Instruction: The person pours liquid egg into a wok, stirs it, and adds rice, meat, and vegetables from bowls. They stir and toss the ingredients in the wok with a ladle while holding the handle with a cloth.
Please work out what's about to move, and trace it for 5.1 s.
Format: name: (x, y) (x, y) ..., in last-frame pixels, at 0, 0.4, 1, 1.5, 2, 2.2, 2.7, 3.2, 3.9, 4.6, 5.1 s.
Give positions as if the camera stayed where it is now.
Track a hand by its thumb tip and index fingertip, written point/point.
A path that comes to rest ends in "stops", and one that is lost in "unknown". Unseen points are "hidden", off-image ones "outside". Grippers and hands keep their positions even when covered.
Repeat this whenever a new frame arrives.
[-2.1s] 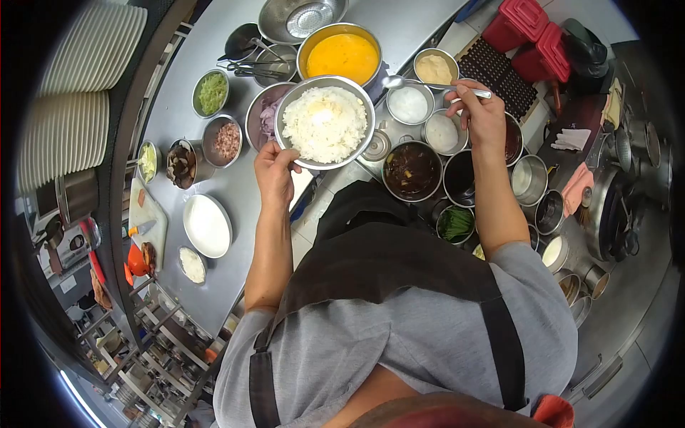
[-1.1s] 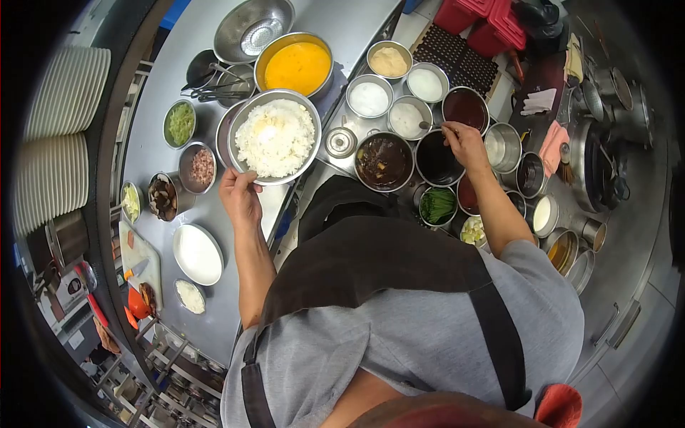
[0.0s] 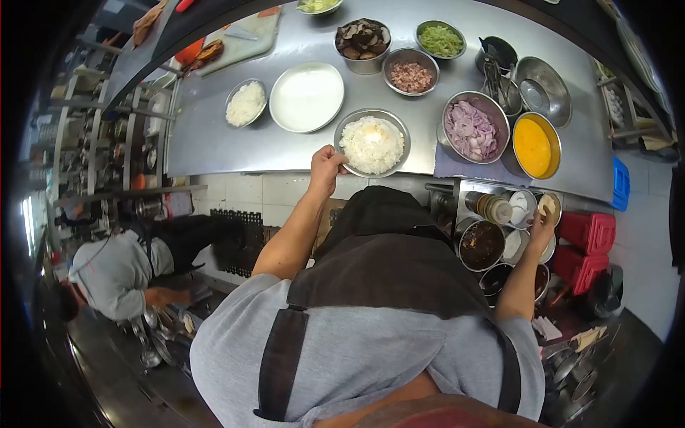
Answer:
steel bowl of seasoned rice: (371, 142) (374, 128) (372, 147) (388, 329) (378, 419) outside outside outside (382, 421) (362, 203) (300, 50)
long metal ladle with wooden grip: hidden hidden outside outside outside outside (286, 410) (285, 413) outside (303, 421) (303, 421)
left hand: (347, 158)/(338, 160) (346, 136)/(343, 136) (344, 154)/(346, 149) (367, 328)/(374, 331) (379, 419)/(382, 422) outside outside outside (374, 416)/(377, 414) (317, 181)/(327, 180) (287, 64)/(293, 68)
right hand: (538, 210)/(544, 206) (473, 300)/(478, 298) (358, 400)/(362, 402) (283, 401)/(283, 411) (266, 409)/(264, 413) (282, 414)/(283, 418) (251, 392)/(252, 399) (255, 396)/(254, 400) (262, 416)/(263, 425) (303, 314)/(307, 313) (345, 337)/(351, 338)

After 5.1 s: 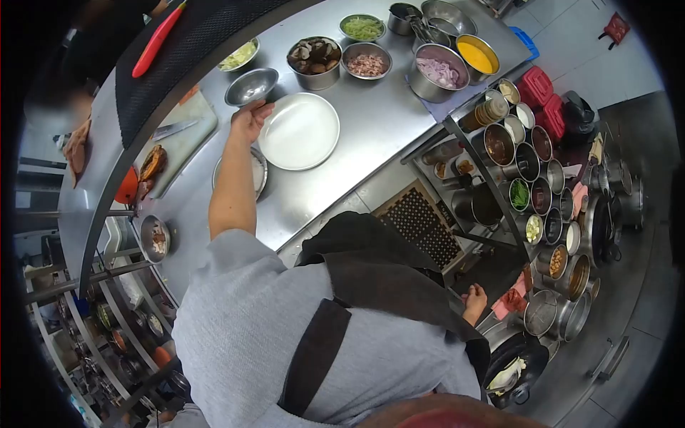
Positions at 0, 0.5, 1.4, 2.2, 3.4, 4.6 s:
steel bowl of plain rice: (253, 173) (253, 173) (410, 211) (574, 356) (557, 386) (463, 99)
long metal ladle with wooden grip: (481, 393) (481, 393) (481, 393) (481, 402) (491, 410) hidden
left hand: (257, 101)/(263, 103) (209, 193)/(214, 194) (359, 209)/(358, 206) (567, 326)/(569, 325) (552, 366)/(554, 364) (384, 122)/(383, 119)
right hand: (471, 286)/(473, 284) (443, 289)/(444, 287) (499, 323)/(500, 319) (478, 408)/(480, 412) (474, 412)/(477, 418) (493, 300)/(496, 297)

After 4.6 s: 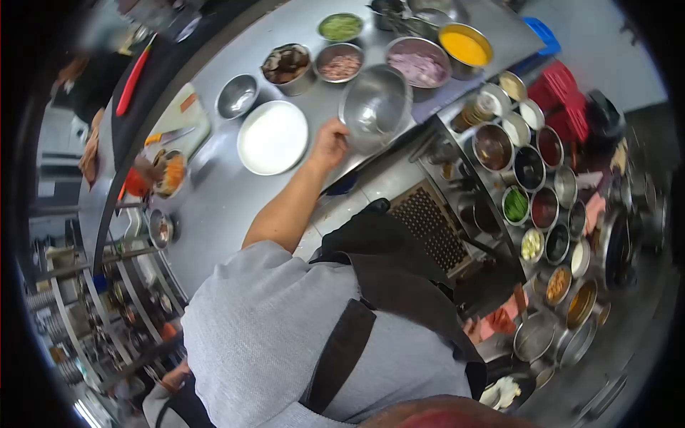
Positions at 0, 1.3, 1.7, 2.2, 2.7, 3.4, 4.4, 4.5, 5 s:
steel bowl of plain rice: (376, 107) hidden hidden hidden hidden (538, 88) hidden hidden hidden
steel bowl of diced meat: (339, 63) (509, 268) (548, 394) (511, 423) (530, 292) (405, 80) (547, 199) (547, 199) hidden
small steel bowl of chopped green vegetables: (340, 28) (340, 28) (340, 28) (340, 28) (340, 28) (340, 28) (408, 11) (466, 37) (564, 331)
long metal ladle with wooden grip: hidden (459, 408) (461, 413) (449, 425) (475, 412) hidden (476, 412) stops
left hand: (343, 129)/(341, 126) (478, 243)/(486, 234) (551, 387)/(559, 383) (515, 421)/outside (523, 275)/(522, 270) (353, 89)/(356, 93) (400, 29)/(403, 25) (446, 54)/(454, 51) (550, 321)/(550, 323)
right hand: (470, 320)/(477, 316) (434, 391)/(442, 398) (422, 419)/(432, 423) (406, 426)/outside (459, 416)/(464, 417) (578, 325)/(577, 311) (609, 350)/(605, 345) (596, 380)/(592, 374) outside

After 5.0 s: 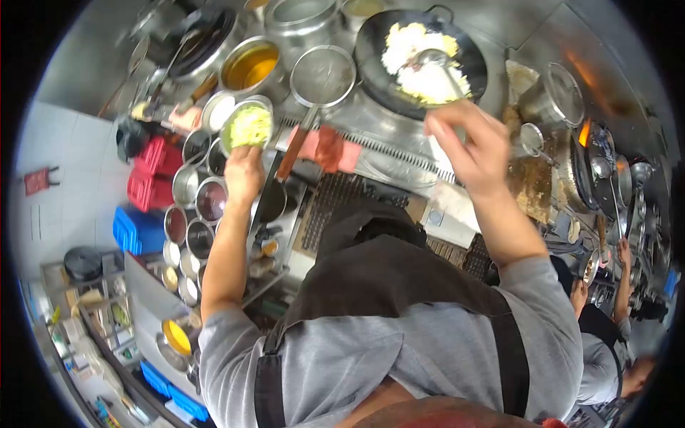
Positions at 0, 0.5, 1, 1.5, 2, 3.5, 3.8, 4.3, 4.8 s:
small steel bowl of chopped green vegetables: (248, 126) (316, 81) stops
long metal ladle with wooden grip: (454, 86) (486, 91) (461, 78) (450, 79) (432, 57) (462, 111) (485, 88) (444, 77) (461, 75)
red cloth: (329, 148) (329, 148) (329, 150) (324, 118) (393, 103) (377, 137) (393, 97) stops
black wok: (421, 62) (421, 62) (421, 62) (421, 62) (420, 64) (408, 83) (418, 65) stops
left hand: (256, 156)/(258, 154) (324, 97)/(323, 94) (333, 148)/(319, 138) (329, 113)/(332, 108) (392, 89)/(395, 95) (387, 134)/(392, 125) (398, 95)/(402, 93) stops
right hand: (435, 132)/(431, 114) (495, 167)/(504, 146) (469, 141)/(478, 124) (471, 123)/(475, 104) (457, 97)/(459, 82) (478, 183)/(486, 165) (486, 164)/(501, 143) (462, 126)/(468, 111) (476, 132)/(484, 115)

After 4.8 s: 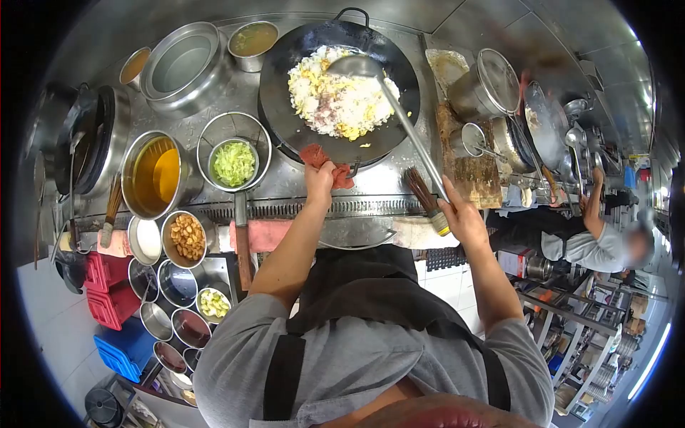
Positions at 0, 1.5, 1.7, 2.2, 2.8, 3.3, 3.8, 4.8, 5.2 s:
long metal ladle with wooden grip: (405, 122) (370, 138) (408, 151) (410, 171) (405, 165) (413, 169) (443, 147) (420, 34) (415, 46)
red cloth: (326, 166) (323, 165) (325, 165) (326, 180) (334, 197) (337, 211) (329, 165) stops
black wok: (339, 93) (344, 95) (346, 99) (349, 116) (354, 118) (356, 125) (345, 93) stops
left hand: (333, 166)/(335, 154) (328, 163)/(332, 159) (333, 161)/(338, 157) (335, 181)/(339, 173) (339, 196)/(340, 187) (344, 213)/(345, 196) (335, 163)/(338, 153) (331, 166)/(332, 156) (330, 165)/(331, 155)
right hand: (440, 201)/(444, 176) (415, 188)/(410, 165) (447, 206)/(446, 185) (453, 232)/(453, 210) (440, 230)/(442, 209) (444, 231)/(447, 210) (498, 180)/(495, 178) outside outside/(456, 6)

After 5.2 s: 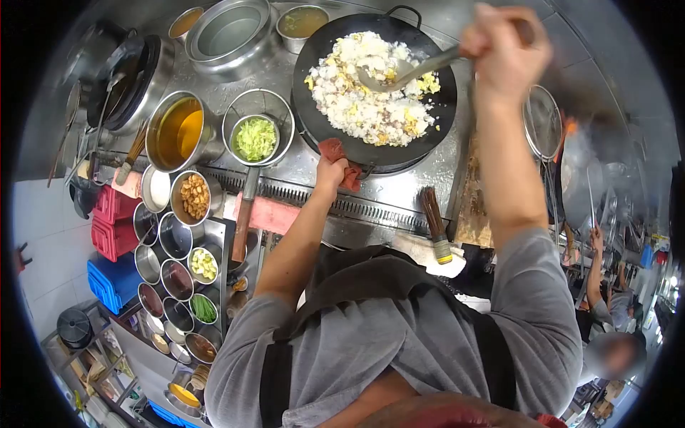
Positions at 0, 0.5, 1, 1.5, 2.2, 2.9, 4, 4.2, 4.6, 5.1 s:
long metal ladle with wooden grip: (433, 63) (438, 59) (386, 78) (417, 82) (444, 59) (449, 36) (489, 93) (467, 80) (425, 83) (421, 73)
right hand: (483, 10)/(489, 25) (521, 17)/(526, 36) (419, 48)/(422, 55) (436, 63)/(449, 68) (494, 12)/(499, 27) outside/(530, 5) (555, 68)/(557, 84) (525, 43)/(527, 57) (437, 53)/(446, 64) (429, 1)/(435, 16)

